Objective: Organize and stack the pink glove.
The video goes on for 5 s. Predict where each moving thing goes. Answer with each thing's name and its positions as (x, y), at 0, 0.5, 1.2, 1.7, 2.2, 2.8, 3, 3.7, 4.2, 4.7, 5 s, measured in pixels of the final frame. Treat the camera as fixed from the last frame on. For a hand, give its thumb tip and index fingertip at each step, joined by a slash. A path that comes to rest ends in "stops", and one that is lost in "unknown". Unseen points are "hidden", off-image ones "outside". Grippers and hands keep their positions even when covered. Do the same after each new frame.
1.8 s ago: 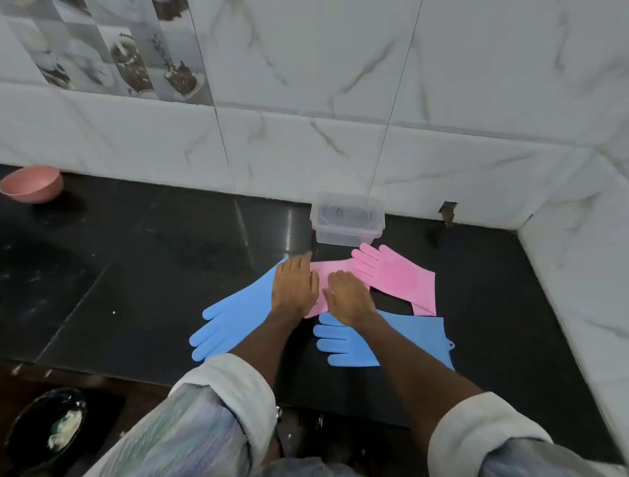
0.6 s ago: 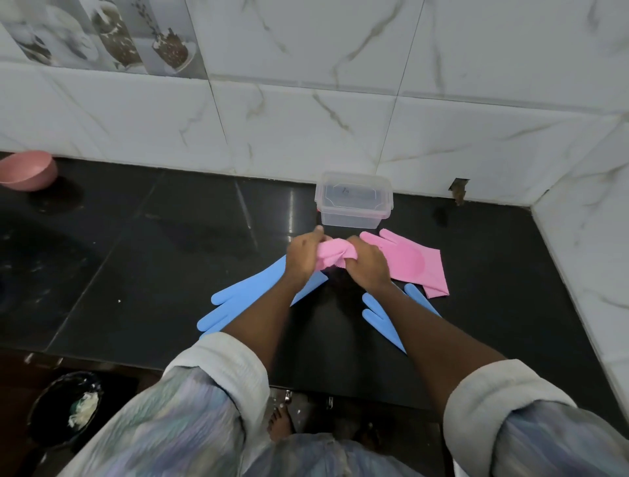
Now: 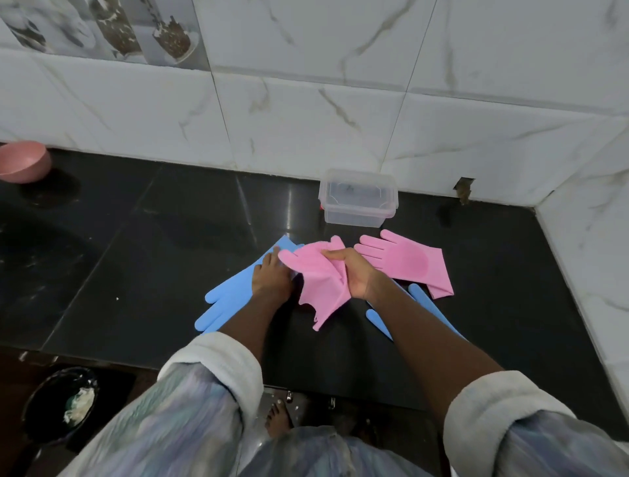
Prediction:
pink rubber glove: (320, 279) (323, 288) (335, 303) (336, 307) (336, 307) (336, 307) (336, 307) (335, 303) stops
pink rubber glove: (410, 261) (410, 261) (415, 261) (429, 262) (392, 227) (334, 302) (332, 294) (335, 300) stops
left hand: (291, 276)/(288, 252) (307, 248)/(300, 276) (336, 267)/(343, 258) (361, 266)/(356, 247) (389, 226)/(381, 229) (343, 305)/(325, 272) (326, 284)/(309, 266) (322, 300)/(314, 292) (314, 304)/(308, 292) (310, 303)/(304, 290) (301, 322)/(309, 319)
right hand: (321, 257)/(313, 258) (332, 275)/(328, 264) (371, 271)/(373, 253) (406, 242)/(402, 236) (427, 177)/(418, 184) (351, 277)/(355, 259) (350, 262)/(356, 249) (358, 274)/(355, 257) (350, 314)/(349, 287) (353, 306)/(354, 283) (361, 333)/(351, 321)

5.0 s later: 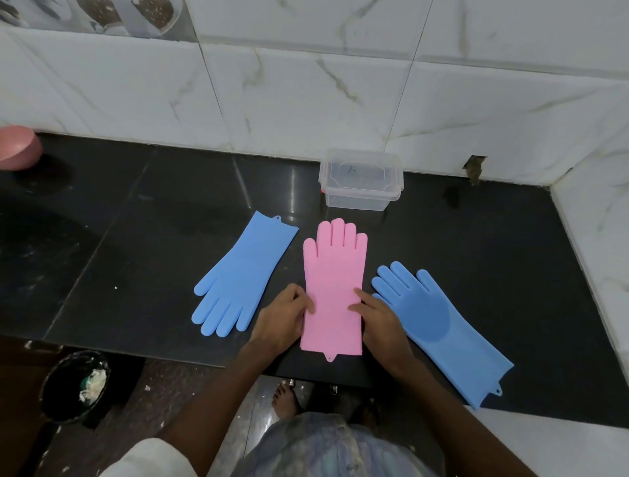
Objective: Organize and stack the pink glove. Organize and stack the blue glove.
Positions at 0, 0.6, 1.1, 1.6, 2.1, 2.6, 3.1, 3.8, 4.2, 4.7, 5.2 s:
pink rubber glove: (333, 291) (328, 300) (313, 297) (280, 292) (282, 287) stops
pink rubber glove: (333, 289) (330, 293) (316, 291) (283, 286) stops
blue rubber glove: (442, 330) (442, 330) (442, 330) (442, 330) (442, 330) (427, 319) (404, 298) (356, 302) stops
blue rubber glove: (244, 274) (244, 274) (244, 274) (244, 274) (244, 274) (244, 274) (244, 274) (244, 274) (224, 270) (217, 242) (339, 253)
left hand: (302, 310)/(310, 307) (293, 277)/(291, 267) (292, 269)/(291, 272) (260, 260)/(251, 252) (363, 263)/(363, 262) (369, 264)/(363, 263) (356, 267)/(363, 251) (288, 256)/(288, 248) (236, 277)/(215, 254) (239, 238)/(228, 234) (322, 266)/(330, 262)
right hand: (363, 320)/(353, 309) (319, 271)/(330, 241) (301, 275)/(313, 251) (276, 272)/(284, 248) (381, 263)/(388, 236) (396, 264)/(403, 272) (402, 261)/(404, 252) (298, 252)/(294, 250) (250, 268)/(249, 255) (267, 241)/(259, 246) (352, 236)/(357, 224)

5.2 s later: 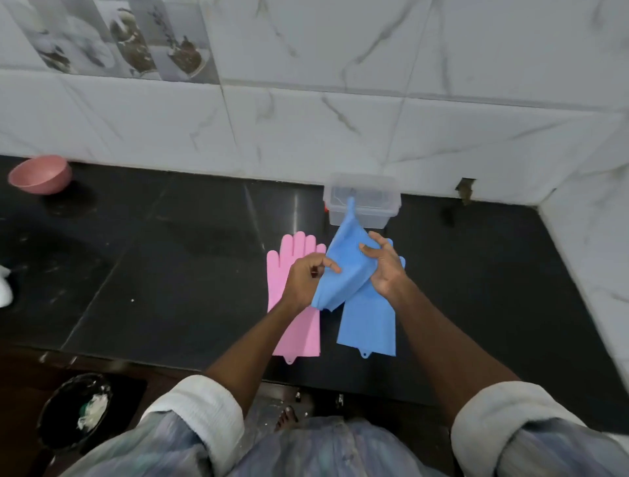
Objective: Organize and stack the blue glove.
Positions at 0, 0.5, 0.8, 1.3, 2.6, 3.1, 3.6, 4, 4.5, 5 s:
blue rubber glove: (370, 315) (370, 315) (370, 315) (370, 315) (370, 315) (385, 296) (387, 295) (384, 295) (385, 290) (393, 280)
blue rubber glove: (345, 264) (384, 284) (376, 284) (377, 289) (373, 294) (371, 297) (374, 295) (372, 296) (373, 292) (380, 282)
left hand: (329, 277)/(336, 272) (377, 249)/(381, 252) (376, 268)/(373, 250) (369, 269)/(365, 255) (365, 301)/(347, 276) (353, 310)/(357, 297) (355, 304)/(356, 283) (340, 318)/(347, 313) (326, 311)/(339, 290) (354, 312)/(350, 314)
right hand: (356, 248)/(361, 238) (385, 248)/(410, 227) (404, 255)/(410, 252) (398, 267)/(399, 258) (393, 295)/(405, 293) (396, 322)/(395, 297) (399, 322)/(393, 302) (405, 331)/(392, 317) (401, 331)/(391, 327) (405, 311)/(407, 320)

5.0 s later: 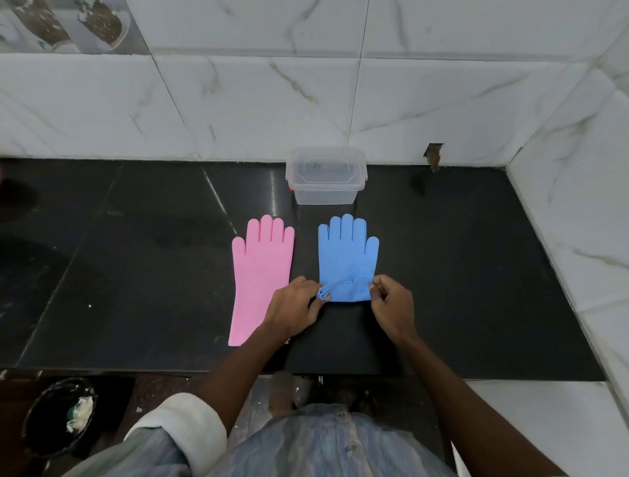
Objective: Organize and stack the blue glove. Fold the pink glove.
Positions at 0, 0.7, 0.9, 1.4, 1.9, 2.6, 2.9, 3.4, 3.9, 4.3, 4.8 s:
blue rubber glove: (347, 264) (345, 266) (344, 265) (346, 265) (347, 264) (345, 256) (340, 253) (341, 251) (353, 260) stops
left hand: (323, 293)/(319, 295) (326, 275)/(314, 275) (328, 275)/(315, 269) (321, 283)/(333, 261) (323, 279)/(333, 263) (315, 252)/(317, 271) (322, 250)/(315, 259) (329, 253)/(331, 241) (305, 269)/(311, 260) (246, 302)/(252, 289) (223, 309)/(243, 300)
right hand: (374, 287)/(375, 297) (372, 282)/(374, 288) (370, 287)/(367, 257) (382, 284)/(362, 261) (378, 291)/(362, 262) (371, 249)/(377, 262) (364, 248)/(372, 248) (363, 256)/(351, 227) (321, 281)/(319, 252) (285, 299)/(294, 274) (289, 307)/(275, 293)

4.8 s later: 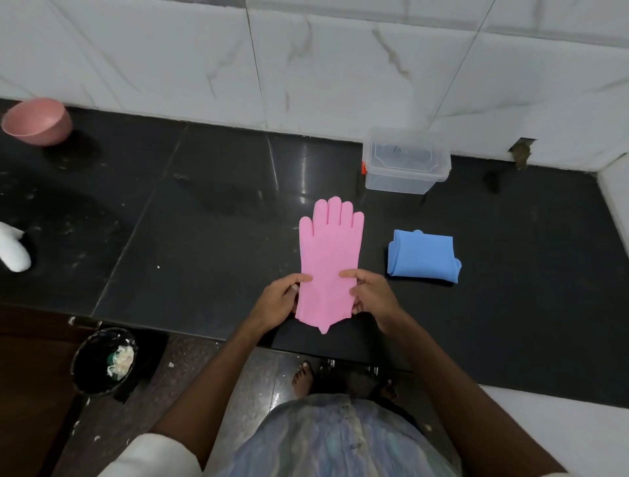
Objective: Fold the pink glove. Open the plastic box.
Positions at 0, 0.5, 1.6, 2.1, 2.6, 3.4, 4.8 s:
pink rubber glove: (328, 267) (333, 258) (330, 254) (333, 251) (332, 265) (333, 260) (348, 262)
pink rubber glove: (328, 265) (333, 256) (331, 252) (333, 248) (332, 264) (333, 259) (348, 262)
clear plastic box: (404, 169) (404, 169) (404, 169) (404, 169) (404, 169) (404, 169) (389, 196)
clear plastic lid: (407, 154) (407, 154) (407, 154) (407, 154) (407, 154) (407, 154) (392, 182)
left hand: (290, 288)/(310, 282) (308, 291)/(317, 281) (308, 283)/(308, 268) (312, 284)/(320, 260) (316, 251)/(306, 266) (328, 249)/(324, 230) (361, 186)/(350, 178)
right hand: (358, 295)/(343, 279) (356, 284)/(352, 285) (360, 292)/(344, 268) (362, 266)/(354, 262) (343, 257)/(342, 230) (338, 256)/(340, 231) (433, 190)/(438, 192)

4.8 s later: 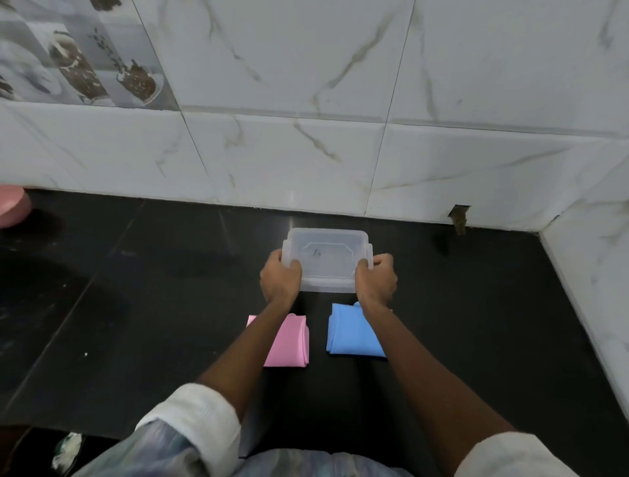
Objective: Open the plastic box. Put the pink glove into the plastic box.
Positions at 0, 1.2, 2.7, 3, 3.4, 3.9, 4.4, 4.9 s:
pink rubber glove: (284, 341) (284, 341) (270, 343) (278, 342) (276, 343) (298, 292) (331, 272) (330, 282)
pink rubber glove: (284, 341) (284, 341) (270, 343) (278, 340) (276, 342) (298, 291) (331, 271) (330, 282)
clear plastic box: (327, 269) (327, 284) (335, 276) stops
clear plastic lid: (327, 255) (328, 270) (234, 274) stops
left hand: (293, 261)/(286, 253) (287, 268)/(290, 282) (227, 319)/(248, 300) (263, 336)/(250, 320) (264, 335)/(249, 339) (279, 282)/(281, 284) (308, 260)/(308, 249) (313, 262)/(313, 258)
right hand: (366, 262)/(372, 264) (352, 281)/(368, 277) (281, 328)/(275, 317) (286, 337)/(300, 318) (287, 335)/(304, 335) (310, 285)/(312, 275) (349, 265)/(347, 263) (348, 265)/(346, 254)

